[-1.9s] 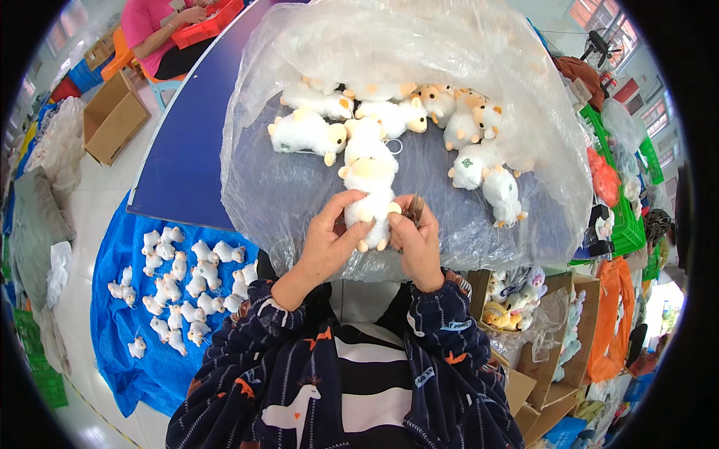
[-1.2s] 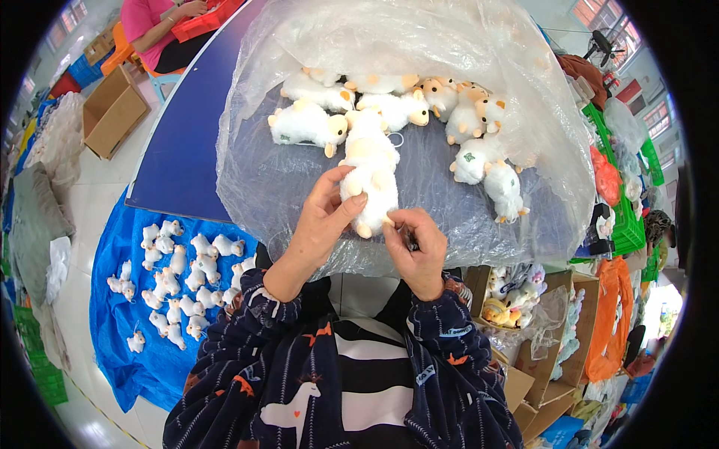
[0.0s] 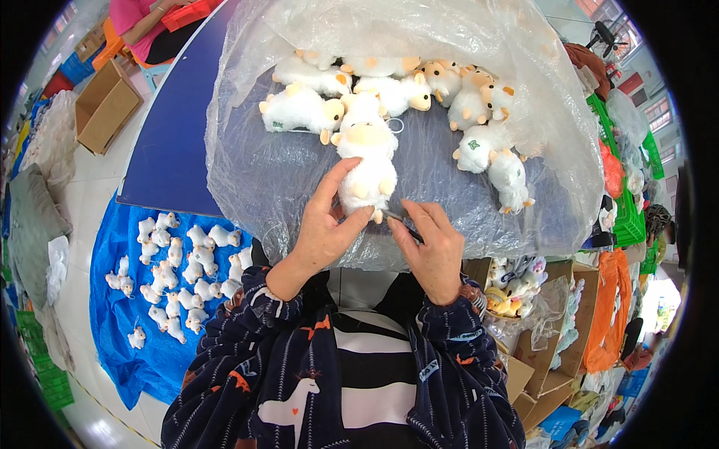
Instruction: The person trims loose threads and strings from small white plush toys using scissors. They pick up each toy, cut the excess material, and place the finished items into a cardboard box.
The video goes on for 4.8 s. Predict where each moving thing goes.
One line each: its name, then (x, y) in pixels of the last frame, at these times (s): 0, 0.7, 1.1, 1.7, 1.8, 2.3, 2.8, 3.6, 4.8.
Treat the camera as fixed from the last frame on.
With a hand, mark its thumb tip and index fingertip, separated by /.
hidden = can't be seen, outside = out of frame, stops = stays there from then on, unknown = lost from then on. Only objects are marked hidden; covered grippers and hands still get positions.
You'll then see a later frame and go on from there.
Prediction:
white plush sheep: (366, 171) (368, 172) (364, 176) (368, 177) (369, 177) (382, 169) (462, 174) (601, 423) hidden
white plush sheep: (300, 111) (300, 111) (300, 111) (300, 111) (300, 111) (300, 111) (300, 111) (256, 131) (360, 173)
small black thread snips: (404, 226) (390, 215) (398, 222) (402, 223) (403, 217) (433, 234) (491, 224) (580, 397) (406, 233)
right hand: (395, 224)/(408, 204) (391, 220)/(399, 204) (378, 226)/(388, 203) (385, 228)/(391, 207) (389, 226)/(394, 206) (401, 220)/(416, 201) (472, 218)/(474, 216) (594, 411)/(601, 397) (377, 222)/(387, 209)

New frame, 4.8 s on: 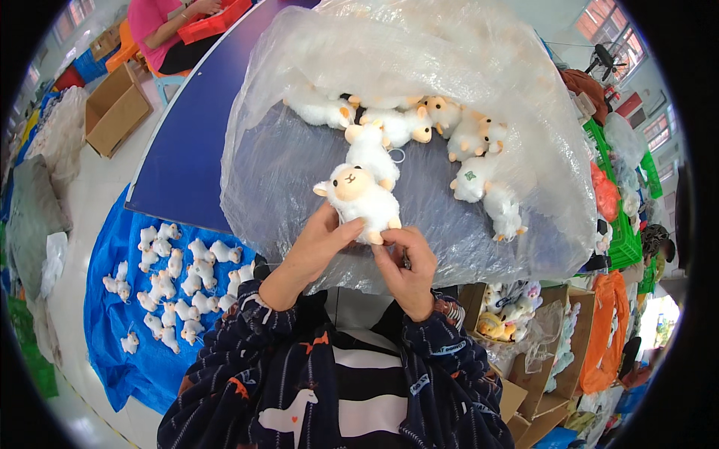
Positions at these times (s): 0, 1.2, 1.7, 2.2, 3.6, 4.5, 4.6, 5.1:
white plush sheep: (362, 200) (368, 201) (372, 206) (379, 211) (398, 218) (374, 228) (370, 219) (370, 220)
small black thread snips: (402, 257) (388, 250) (422, 249) (422, 243) (415, 231) (424, 202) (429, 209) (395, 268)
left hand: (358, 217)/(363, 197) (370, 215)/(369, 198) (373, 218)/(372, 201) (333, 216)/(316, 177) (396, 241)/(385, 194) (371, 243)/(370, 214) (369, 231)/(369, 207) (368, 241)/(368, 204)
right hand: (376, 247)/(385, 234) (384, 259)/(394, 236) (397, 244)/(409, 226) (400, 237)/(406, 236) (416, 244)/(427, 221) (405, 210)/(397, 210) (408, 208)/(402, 207) (376, 259)/(389, 250)

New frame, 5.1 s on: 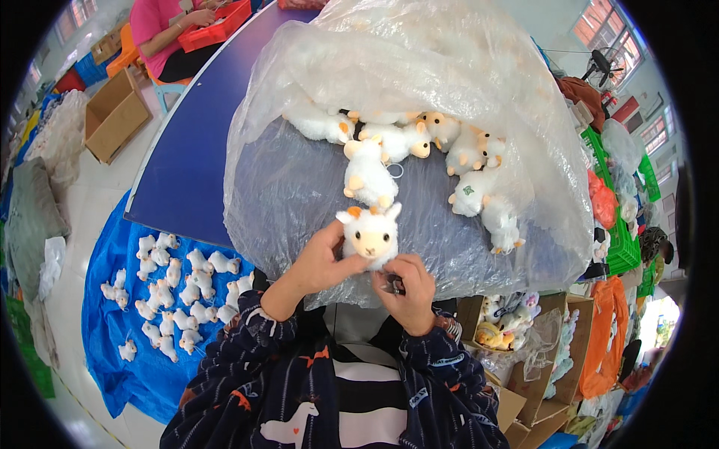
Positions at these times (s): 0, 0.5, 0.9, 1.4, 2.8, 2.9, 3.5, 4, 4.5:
white plush sheep: (370, 236) (378, 245) (380, 254) (378, 257) (401, 231) (402, 230) (401, 229) stops
small black thread snips: (394, 283) (395, 283) (443, 286) (416, 289) (428, 264) stops
left hand: (368, 257)/(368, 220) (361, 245)/(370, 232) (363, 268)/(368, 253) (372, 287)/(372, 276) (382, 267)/(388, 252) (382, 267)/(388, 253) (383, 267)/(389, 254) (384, 269)/(386, 252) (385, 264)/(387, 247)
right hand: (375, 274)/(388, 265) (374, 281)/(389, 267) (413, 273)/(422, 262) (392, 287)/(398, 278) (401, 262)/(405, 257) (401, 263)/(404, 258) (401, 262)/(404, 257) (405, 259)/(405, 255) (404, 255)/(404, 251)

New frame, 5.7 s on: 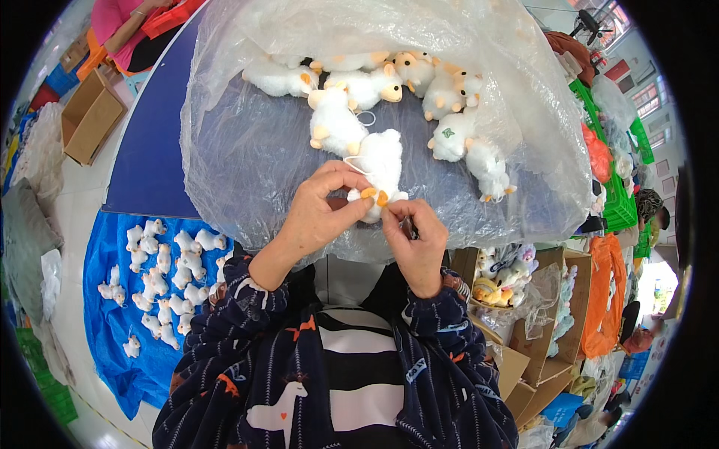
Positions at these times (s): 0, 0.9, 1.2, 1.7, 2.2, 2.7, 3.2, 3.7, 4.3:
white plush sheep: (379, 172) (385, 180) (386, 175) (405, 188) (390, 177) (383, 181) (378, 187) (382, 187) (388, 184)
small black thread snips: (410, 228) (426, 229) (430, 223) (432, 216) (434, 209) (425, 206) (421, 202) (426, 198) (413, 207)
left hand: (367, 203)/(369, 190) (378, 219)/(377, 202) (378, 225)/(391, 204) (397, 205)/(419, 153) (395, 203)/(389, 148) (383, 192)/(386, 155) (382, 187)/(384, 164) (381, 185)/(384, 160) (384, 184)/(386, 158)
right hand: (385, 217)/(394, 211) (404, 221)/(405, 209) (409, 214)/(411, 198) (428, 200)/(427, 172) (411, 199)/(417, 185) (399, 194)/(410, 179) (396, 191)/(406, 181) (402, 186)/(410, 172) (401, 210)/(399, 211)

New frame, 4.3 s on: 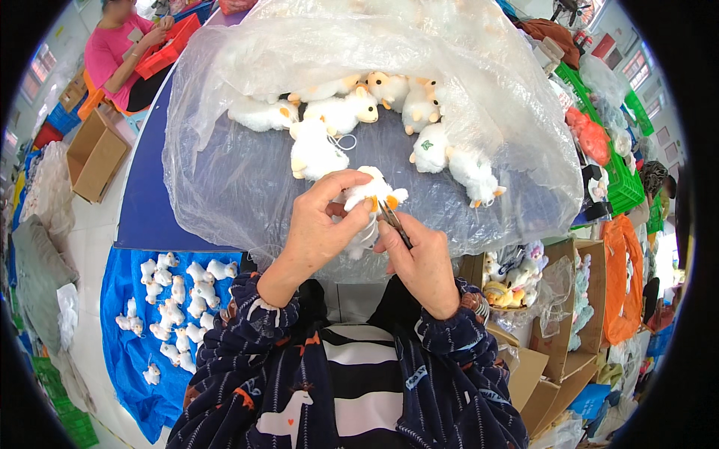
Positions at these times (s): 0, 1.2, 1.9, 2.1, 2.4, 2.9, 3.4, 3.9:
white plush sheep: (368, 204) (373, 204) (368, 206) (368, 205) (369, 208) (368, 207) (417, 178) hidden
white plush sheep: (316, 150) (316, 150) (316, 150) (316, 150) (316, 150) (316, 150) (316, 150) (361, 186)
small black thread snips: (395, 223) (399, 220) (402, 210) (419, 218) (421, 209) (423, 214) (452, 216) (559, 246)
left hand: (364, 205)/(364, 179) (374, 209)/(372, 185) (370, 202)/(368, 182) (366, 202)/(366, 182) (361, 212)/(359, 180) (360, 236)/(357, 194) (370, 231)/(386, 197) (381, 208)/(370, 164)
right hand: (382, 228)/(383, 229) (386, 224)/(386, 235) (388, 212)/(383, 223) (399, 209)/(399, 208) (395, 206)/(398, 199) (400, 213)/(404, 208) (434, 213)/(425, 212) (555, 235)/(546, 230)

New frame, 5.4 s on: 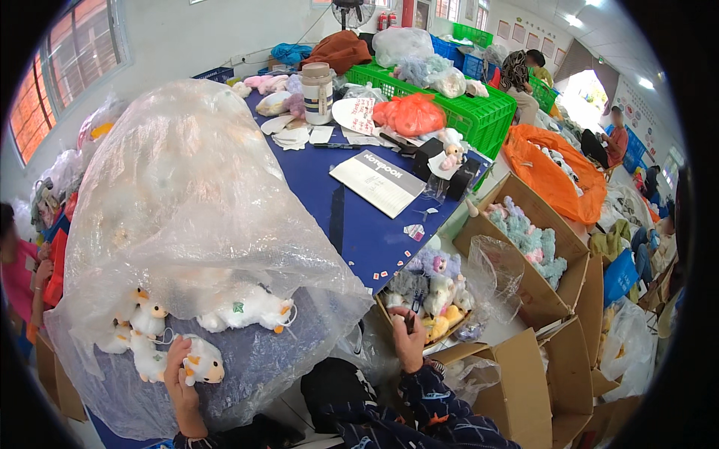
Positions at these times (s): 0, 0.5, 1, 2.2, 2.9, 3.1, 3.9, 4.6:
white plush sheep: (199, 360) (197, 358) (193, 357) (159, 347) (154, 355) (154, 354) (146, 379) hidden
small black thread snips: (410, 321) hidden hidden hidden (384, 368) (377, 347) (354, 324) hidden
large clear plastic bag of plush toys: (185, 253) (171, 253) (165, 251) (204, 273) stops
empty clear plastic bag: (365, 342) (365, 342) (365, 342) (365, 342) (365, 342) (365, 342) (336, 340) hidden
left hand: (182, 367)/(189, 351) (182, 362)/(189, 346) (179, 360)/(185, 346) (153, 353)/(150, 334) (155, 361)/(145, 342) (152, 360)/(144, 340) (148, 367)/(141, 348) (119, 364)/(117, 347)
right hand: (391, 319)/(394, 308) (257, 311)/(258, 303) (233, 328)/(229, 311) (318, 395)/(318, 381) (379, 378)/(381, 375) (377, 354)/(377, 350) (348, 326)/(355, 321) (260, 340)/(252, 334)

